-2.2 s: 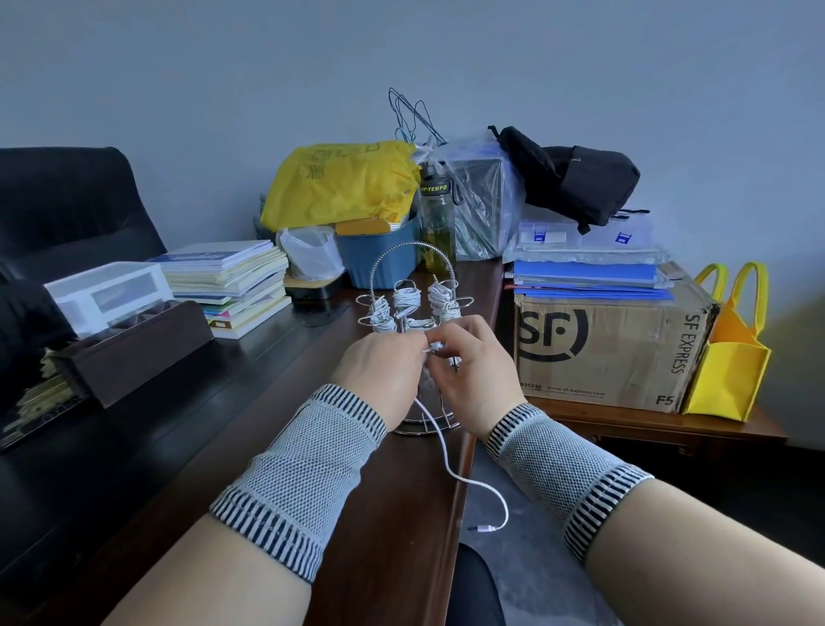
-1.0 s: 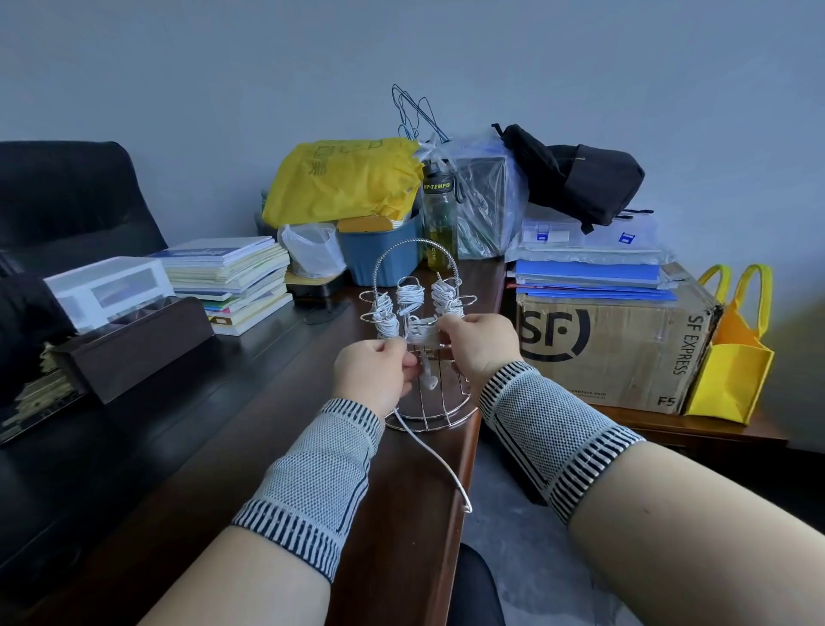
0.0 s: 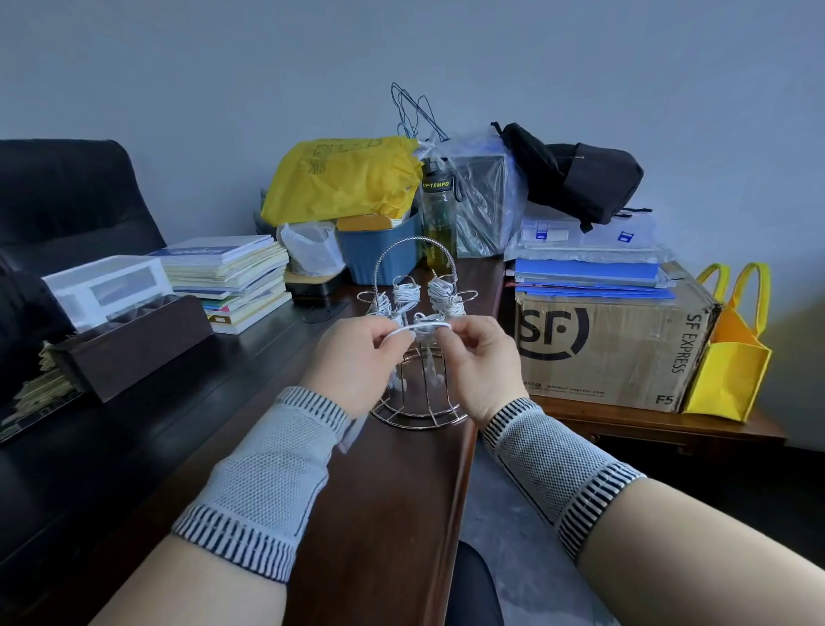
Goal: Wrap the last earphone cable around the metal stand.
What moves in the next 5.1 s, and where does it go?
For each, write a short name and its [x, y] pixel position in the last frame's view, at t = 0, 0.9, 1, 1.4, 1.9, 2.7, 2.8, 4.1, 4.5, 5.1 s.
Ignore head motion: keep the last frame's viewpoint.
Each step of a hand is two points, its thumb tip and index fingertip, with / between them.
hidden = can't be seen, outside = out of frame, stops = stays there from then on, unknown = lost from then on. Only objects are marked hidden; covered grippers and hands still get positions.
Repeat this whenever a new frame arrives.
white wired earphones: [424, 334] [424, 331] [420, 331] [417, 326] [417, 326] [416, 332] [417, 331] [429, 335] [425, 337] [428, 352]
left hand: [411, 327]/[401, 360] [411, 336]/[423, 372] [410, 339]/[421, 375] [427, 343]/[426, 345] [419, 352]/[427, 350] [401, 326]/[416, 331] [401, 326]/[416, 329] [430, 332]/[427, 335] [432, 333]/[427, 339] [433, 327]/[435, 335]
right hand: [435, 326]/[436, 334] [443, 301]/[447, 330] [438, 301]/[441, 324] [422, 329]/[424, 348] [410, 329]/[417, 344] [421, 330]/[432, 326] [423, 332]/[431, 318] unknown

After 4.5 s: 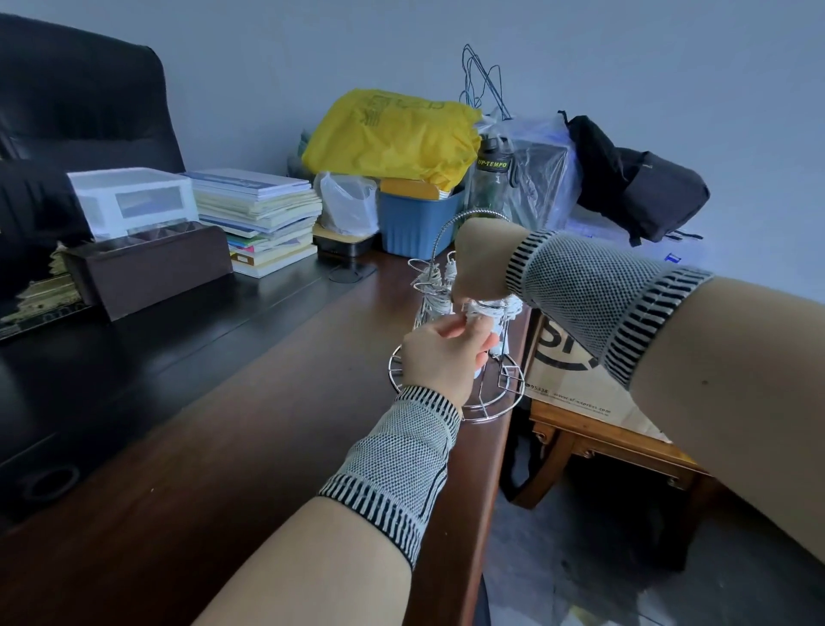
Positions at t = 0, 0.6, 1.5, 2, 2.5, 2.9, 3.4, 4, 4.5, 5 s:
white wired earphones: [483, 319] [485, 336] [491, 312] [493, 311] [492, 318] [490, 317] [490, 317] [492, 314] [488, 323] [479, 314]
left hand: [491, 317]/[487, 322] [492, 311]/[494, 319] [486, 313]/[496, 318] [480, 304]/[485, 314] [473, 303]/[486, 315] [482, 305]/[487, 313] [490, 313]/[491, 316] [490, 314]/[486, 320] [490, 316]/[489, 324] [478, 319]/[488, 312]

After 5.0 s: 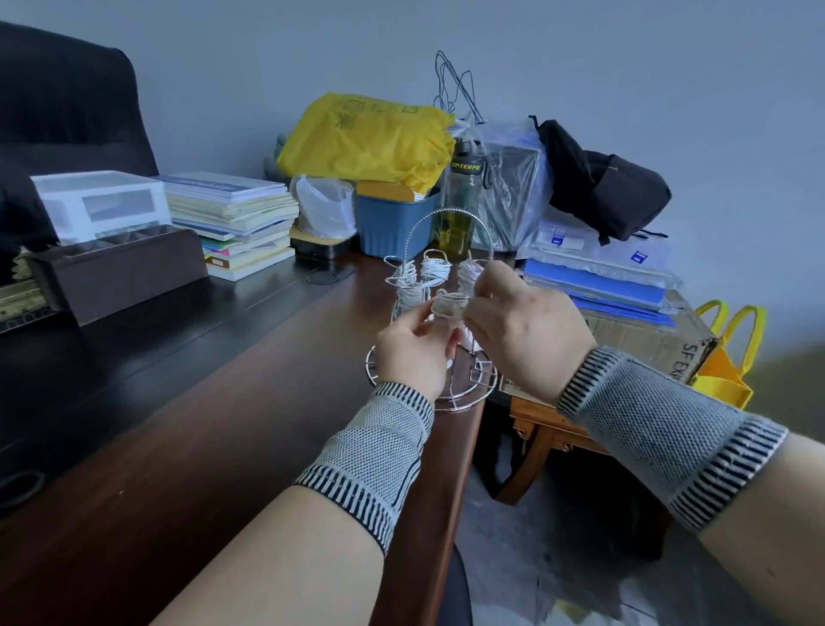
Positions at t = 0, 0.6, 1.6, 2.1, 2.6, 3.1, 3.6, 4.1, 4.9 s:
right hand: [472, 329]/[485, 332] [482, 303]/[490, 317] [483, 331]/[488, 348] [471, 254]/[486, 269] [426, 280]/[442, 282] [466, 317]/[465, 320] [436, 278]/[437, 289] [458, 290]/[463, 303] [497, 332]/[502, 343]

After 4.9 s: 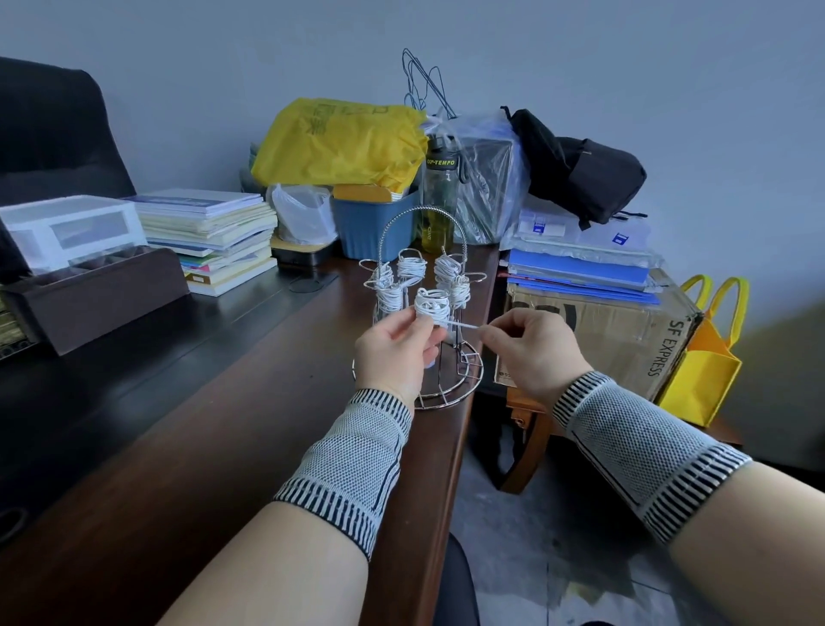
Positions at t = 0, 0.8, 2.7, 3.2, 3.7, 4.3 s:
right hand: [477, 326]/[483, 338] [473, 292]/[474, 285] unknown

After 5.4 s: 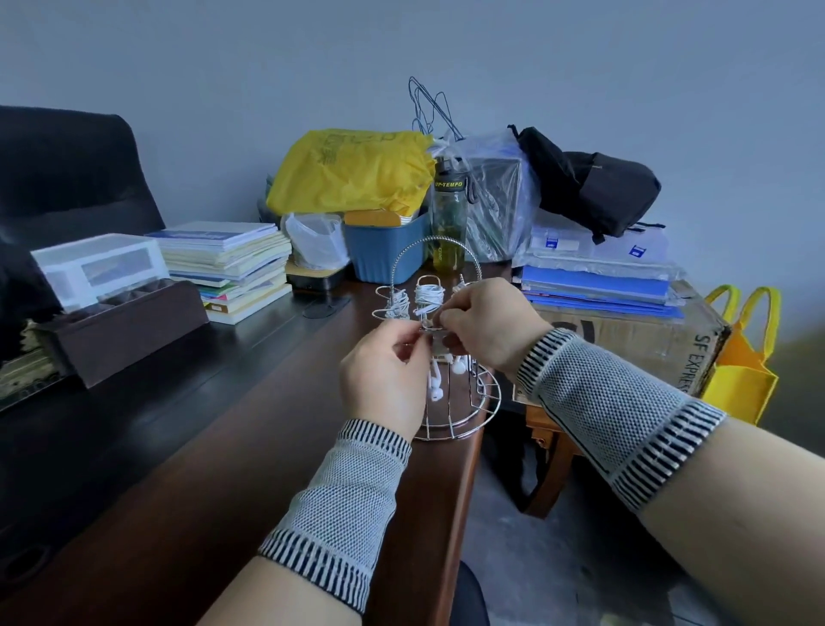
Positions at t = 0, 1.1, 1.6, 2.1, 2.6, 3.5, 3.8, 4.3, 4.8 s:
white wired earphones: [437, 339] [435, 343] [436, 342] [438, 342] [437, 339] [397, 306] stops
metal wire stand: [436, 345] [436, 345] [436, 345] [436, 345] [436, 345] [416, 325] [411, 304] [389, 277] [389, 275]
left hand: [424, 333]/[422, 322] [407, 333]/[413, 334] [419, 311]/[418, 350] [430, 315]/[428, 334] [425, 310]/[428, 333] [401, 391]/[395, 385] [388, 363]/[388, 362] [378, 338]/[385, 326] [372, 334]/[381, 324]
right hand: [446, 310]/[442, 330] [493, 323]/[480, 347] [450, 311]/[443, 362] [444, 312]/[444, 351] [446, 310]/[443, 344] [449, 376]/[460, 364] [431, 379]/[435, 374] [416, 329]/[431, 325] [416, 325]/[432, 319]

